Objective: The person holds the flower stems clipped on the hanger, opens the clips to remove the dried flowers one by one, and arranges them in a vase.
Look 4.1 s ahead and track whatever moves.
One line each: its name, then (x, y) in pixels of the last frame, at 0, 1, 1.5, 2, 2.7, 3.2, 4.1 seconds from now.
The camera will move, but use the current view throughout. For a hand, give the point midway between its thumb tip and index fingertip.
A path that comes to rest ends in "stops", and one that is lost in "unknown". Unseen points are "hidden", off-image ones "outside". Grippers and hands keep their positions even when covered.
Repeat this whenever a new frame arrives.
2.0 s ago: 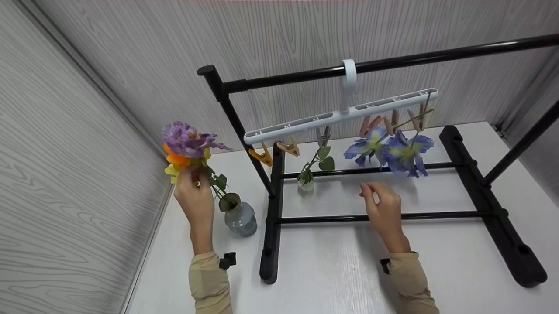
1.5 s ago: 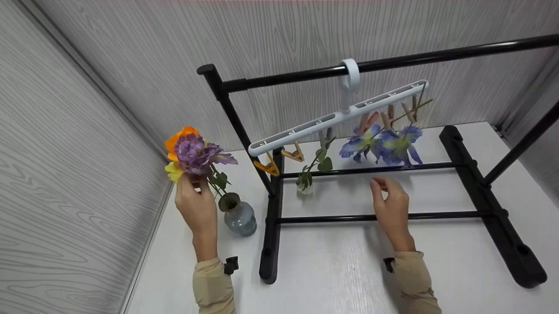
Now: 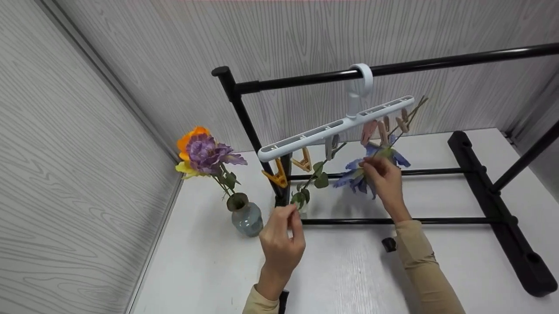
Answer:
blue iris flower: (358, 176) (382, 193) (387, 210) (383, 210) (384, 214) (387, 207) (394, 207)
left hand: (293, 204) (370, 158) (394, 146) (395, 138) (393, 142) (393, 135) (393, 134)
right hand: (361, 158) (374, 179) (382, 181) (382, 179) (379, 185) (387, 188) (390, 193)

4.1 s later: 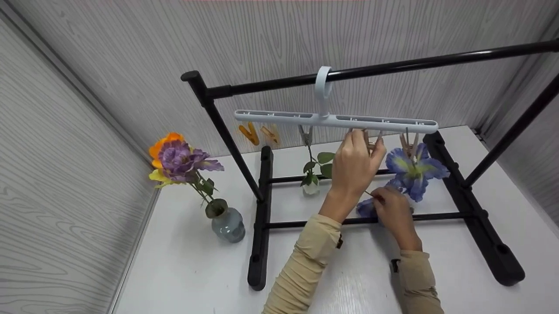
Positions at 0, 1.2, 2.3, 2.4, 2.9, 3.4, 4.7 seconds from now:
blue iris flower: (373, 207) (398, 170) (349, 171) (344, 170) (324, 173) (266, 164) (233, 149)
blue iris flower: (416, 170) (416, 170) (416, 170) (416, 170) (416, 170) (416, 170) (357, 159)
left hand: (368, 136) (352, 187) (334, 195) (330, 194) (305, 191) (270, 182) (242, 170)
right hand: (369, 193) (373, 179) (365, 181) (366, 180) (369, 178) (368, 177) (372, 155)

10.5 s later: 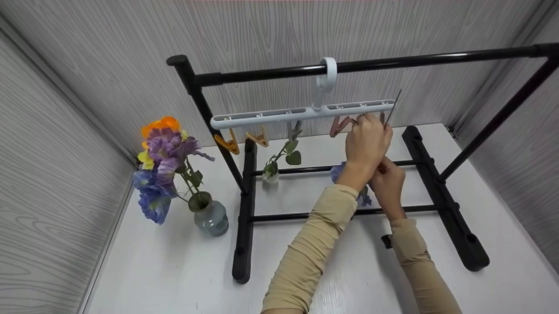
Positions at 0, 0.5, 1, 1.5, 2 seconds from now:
blue iris flower: hidden (372, 188) (376, 188) (380, 184) (391, 197)

